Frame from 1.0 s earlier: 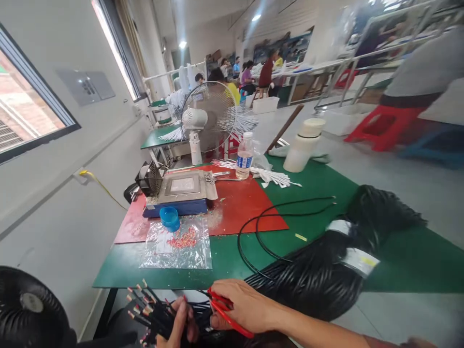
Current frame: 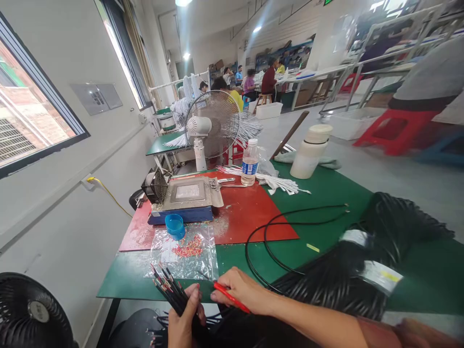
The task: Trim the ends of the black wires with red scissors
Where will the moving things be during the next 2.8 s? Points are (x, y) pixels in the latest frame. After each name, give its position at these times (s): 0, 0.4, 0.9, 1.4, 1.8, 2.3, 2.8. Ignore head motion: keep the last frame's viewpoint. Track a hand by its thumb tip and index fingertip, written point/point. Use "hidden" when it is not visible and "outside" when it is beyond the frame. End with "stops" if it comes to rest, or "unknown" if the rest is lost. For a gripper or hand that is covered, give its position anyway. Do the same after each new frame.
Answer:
red-handled scissors: (225, 294) (213, 287) (215, 292) (216, 295) (218, 300) stops
left hand: (197, 289)/(198, 287) (201, 304)/(204, 310) (202, 304)/(209, 319) (202, 305)/(209, 324) (206, 310)/(212, 325) stops
right hand: (211, 296)/(233, 302) (200, 287)/(211, 306) (202, 287)/(213, 313) (199, 288)/(213, 314) (201, 292)/(213, 316) (203, 294)/(213, 320) (206, 295)/(216, 320)

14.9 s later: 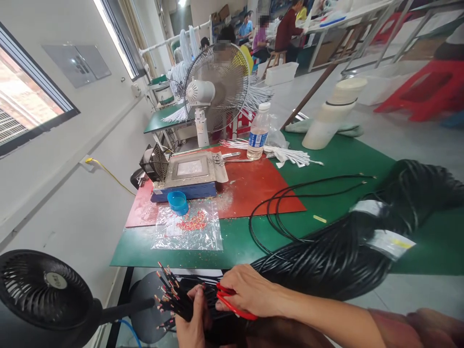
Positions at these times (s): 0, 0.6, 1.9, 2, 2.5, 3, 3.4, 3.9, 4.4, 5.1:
red-handled scissors: (228, 299) (215, 271) (214, 267) (212, 270) (219, 265) (218, 270) (218, 273) (220, 276) (222, 281) (223, 277)
bundle of black wires: (330, 261) (335, 248) (334, 259) (333, 258) (335, 257) (335, 257) (334, 260) (334, 263) stops
left hand: (201, 288)/(202, 288) (192, 264)/(194, 265) (201, 283)/(205, 282) (200, 283)/(204, 280) (201, 283)/(201, 275) (203, 282)/(203, 274) (202, 282)/(201, 273) (202, 284)/(201, 275) stops
right hand: (217, 306)/(240, 300) (207, 275)/(224, 274) (199, 269)/(210, 284) (199, 272)/(210, 285) (204, 262)/(213, 282) (204, 268)/(213, 285) (204, 276)/(212, 287) (206, 272)/(213, 289) (207, 277)/(215, 294) (209, 271)/(217, 293)

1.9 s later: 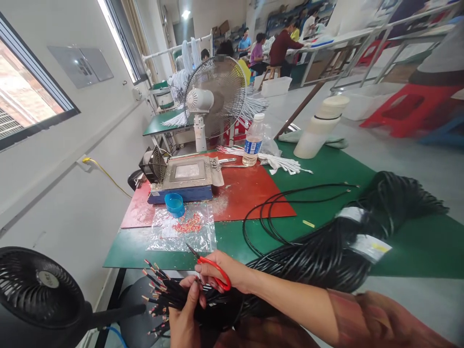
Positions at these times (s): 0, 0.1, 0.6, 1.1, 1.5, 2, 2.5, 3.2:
red-handled scissors: (208, 267) (207, 270) (213, 265) (212, 269) (212, 272) (214, 276) (216, 281) (217, 277)
right hand: (194, 268)/(204, 283) (194, 270)/(204, 284) (199, 261)/(207, 281) (199, 267)/(207, 285) (198, 275)/(206, 286) (200, 272)/(207, 288) (201, 276)/(209, 294) (203, 270)/(210, 292)

